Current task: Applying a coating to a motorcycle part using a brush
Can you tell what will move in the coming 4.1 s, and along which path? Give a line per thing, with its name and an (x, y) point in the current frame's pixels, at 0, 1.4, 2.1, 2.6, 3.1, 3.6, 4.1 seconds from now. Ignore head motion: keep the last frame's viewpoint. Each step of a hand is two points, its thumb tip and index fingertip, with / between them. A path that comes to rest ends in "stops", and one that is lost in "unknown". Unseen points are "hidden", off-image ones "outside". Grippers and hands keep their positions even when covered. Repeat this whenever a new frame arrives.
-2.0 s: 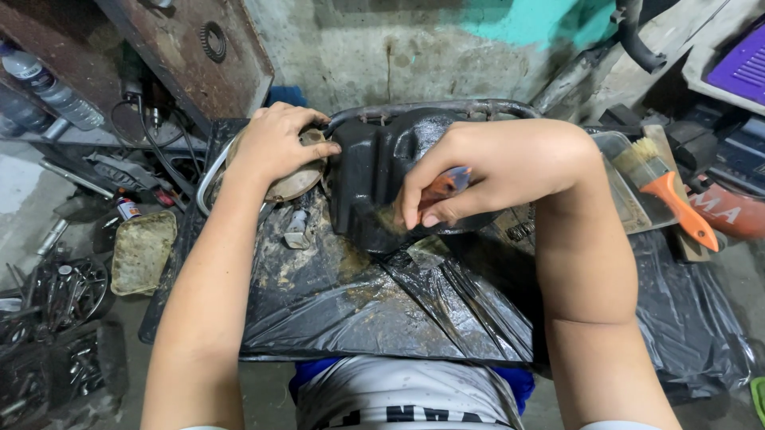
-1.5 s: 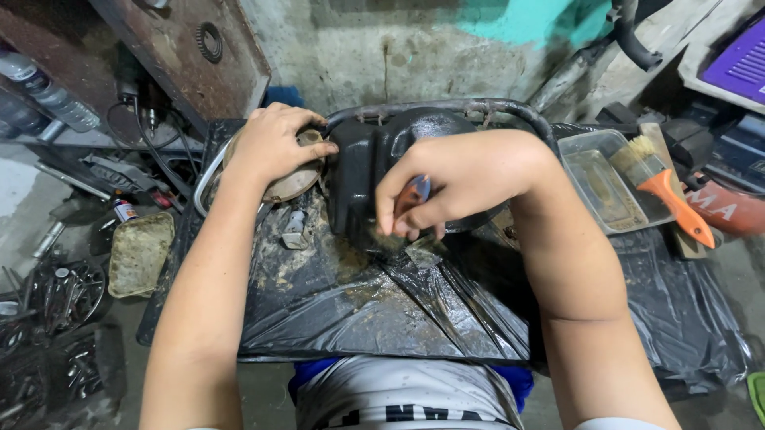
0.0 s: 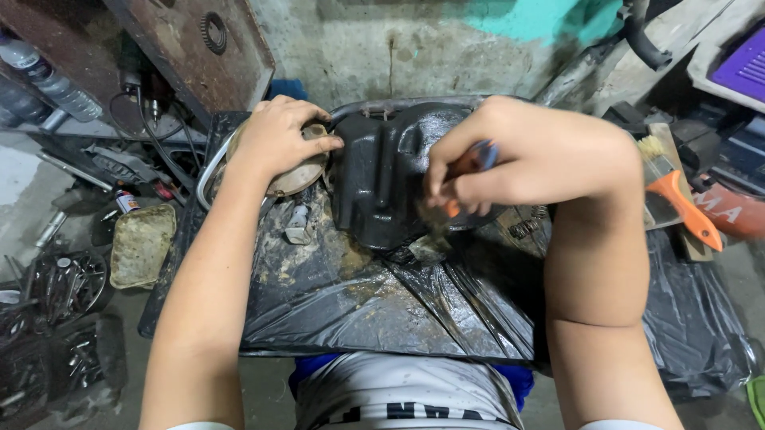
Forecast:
orange paintbrush with blue-tipped handle: (459, 186) (434, 190) (501, 113) (486, 102) (395, 169) (387, 146) (405, 141)
right hand: (454, 193)/(440, 208) (432, 210)/(414, 216) (475, 122)/(469, 130) (443, 121)/(459, 126) (366, 202)/(397, 199) (358, 159)/(388, 170) (382, 148)/(397, 139)

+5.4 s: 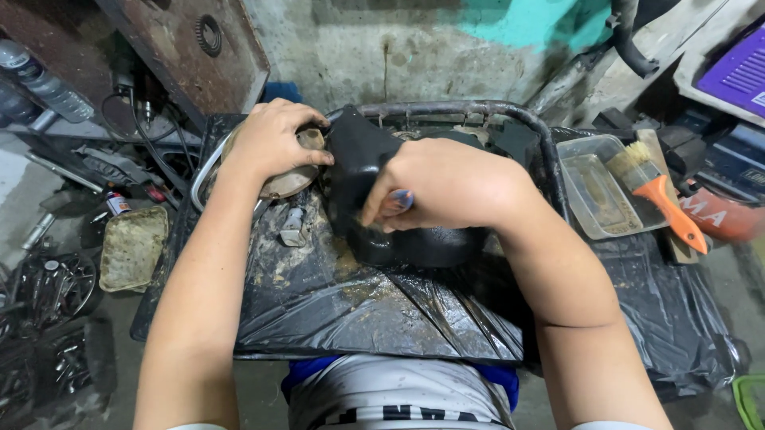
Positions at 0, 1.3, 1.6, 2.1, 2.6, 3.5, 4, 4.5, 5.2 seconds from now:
orange paintbrush with blue-tipped handle: (385, 210) (515, 98) (536, 116) (548, 96) (438, 98) (418, 133) (411, 133) (410, 154) (381, 114)
left hand: (336, 164)/(323, 127) (327, 156)/(327, 86) (354, 198)/(374, 115) (339, 114)/(342, 92) (343, 156)/(348, 96) (334, 127)/(344, 80) (338, 127)/(350, 92) (336, 114)/(353, 100) (305, 95)/(342, 86)
right hand: (384, 228)/(378, 228) (464, 121)/(464, 111) (496, 144)/(489, 130) (509, 120)/(517, 102) (420, 118)/(420, 104) (394, 160)/(384, 147) (392, 150)/(388, 143) (395, 184)/(383, 174) (376, 131)/(366, 118)

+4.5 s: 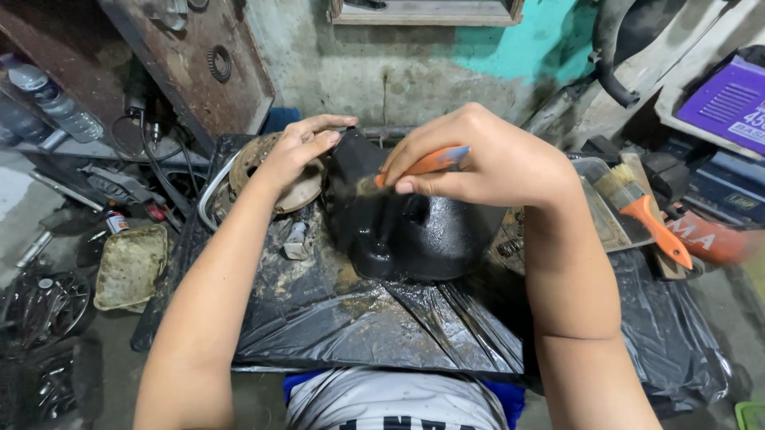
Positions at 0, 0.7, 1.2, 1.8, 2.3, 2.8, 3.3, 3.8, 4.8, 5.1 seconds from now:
orange paintbrush with blue-tipped handle: (409, 168) (383, 134) (400, 221) (373, 200) (405, 166) (368, 206) (384, 190) (472, 123) (527, 130) (501, 131)
left hand: (340, 136)/(355, 123) (312, 118)/(345, 111) (315, 119)/(346, 120) (324, 124)/(349, 119) (342, 129)/(355, 124) (346, 136)/(356, 127) (348, 154)/(354, 127) (351, 154)/(361, 130) (359, 163)/(363, 119) (358, 165)/(364, 122)
right hand: (395, 194)/(385, 186) (377, 149)/(369, 138) (402, 243)/(378, 238) (362, 209)/(362, 205) (385, 172)/(395, 176) (365, 220)/(382, 214) (372, 203)/(380, 193) (458, 126)/(466, 127) (519, 111)/(526, 132) (491, 111)/(505, 140)

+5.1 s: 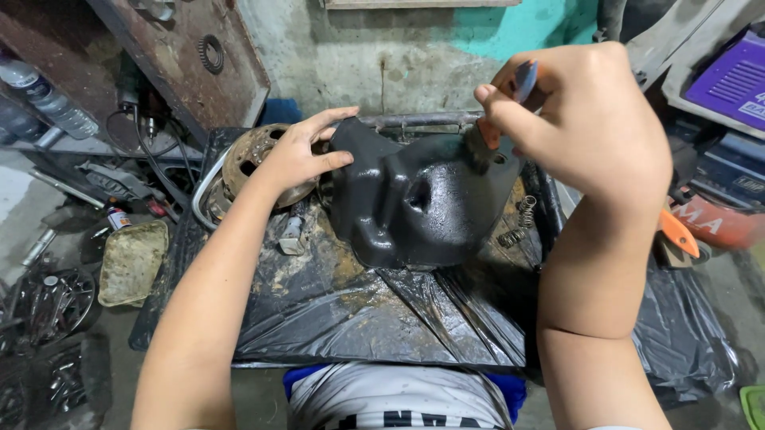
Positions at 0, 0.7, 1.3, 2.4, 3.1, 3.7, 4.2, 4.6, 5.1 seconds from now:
orange paintbrush with blue-tipped handle: (500, 116) (437, 138) (422, 181) (490, 92) (505, 132) (458, 112) (393, 127) (395, 128) (381, 178)
right hand: (488, 95)/(504, 125) (413, 128)/(434, 143) (396, 185)/(413, 195) (475, 53)/(503, 78) (493, 130)/(499, 134) (426, 112)/(443, 116) (379, 141)/(379, 135) (383, 122)/(392, 127) (367, 173)/(376, 176)

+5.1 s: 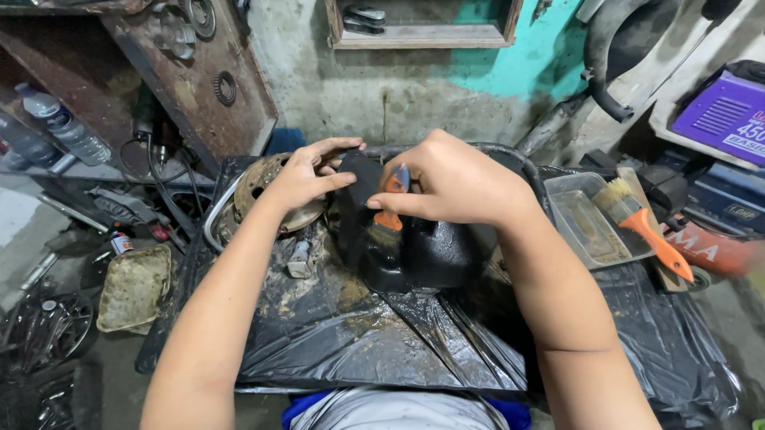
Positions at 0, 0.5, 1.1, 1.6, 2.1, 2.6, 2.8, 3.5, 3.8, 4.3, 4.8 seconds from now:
orange paintbrush with blue-tipped handle: (391, 207) (381, 222) (428, 159) (384, 220) (433, 146) (417, 216) (412, 224) (444, 162) (482, 156) (468, 196) (492, 165)
left hand: (357, 179)/(359, 139) (360, 179)/(360, 138) (356, 178)/(362, 147) (357, 178)/(363, 148) (357, 179)/(363, 148) (357, 177)/(363, 148) (357, 177)/(363, 148) (356, 178)/(360, 143) (355, 178)/(359, 142) (356, 179)/(360, 141) (355, 179)/(352, 123)
right hand: (378, 202)/(386, 205) (369, 215)/(380, 214) (410, 157)/(420, 155) (373, 236)/(378, 229) (422, 159)/(435, 143) (401, 223)/(415, 217) (401, 237)/(409, 232) (431, 169)/(433, 166) (474, 147)/(478, 162) (480, 203)/(468, 194) (512, 178)/(496, 162)

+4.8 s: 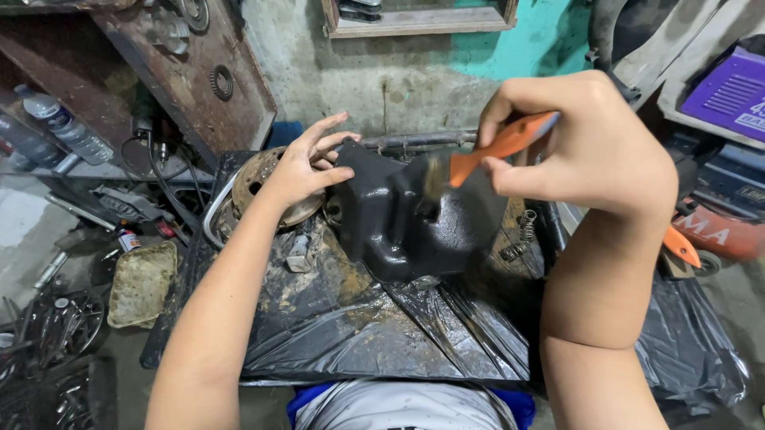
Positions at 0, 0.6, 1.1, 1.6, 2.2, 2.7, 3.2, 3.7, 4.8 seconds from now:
orange paintbrush with blue-tipped handle: (488, 154) (465, 175) (447, 194) (475, 170) (527, 112) (516, 113) (515, 121) (518, 131) (387, 147)
left hand: (353, 172)/(348, 115) (354, 174)/(349, 118) (353, 171)/(350, 120) (353, 171)/(352, 123) (360, 195)/(364, 136) (358, 195)/(365, 139) (359, 193)/(365, 139) (359, 195)/(365, 139) (358, 200)/(363, 137)
right hand: (509, 167)/(491, 151) (477, 186)/(461, 175) (442, 206)/(445, 193) (461, 180)/(472, 174) (522, 117)/(519, 110) (514, 118)/(507, 120) (535, 117)/(515, 117) (528, 123)/(510, 155) (390, 160)/(374, 153)

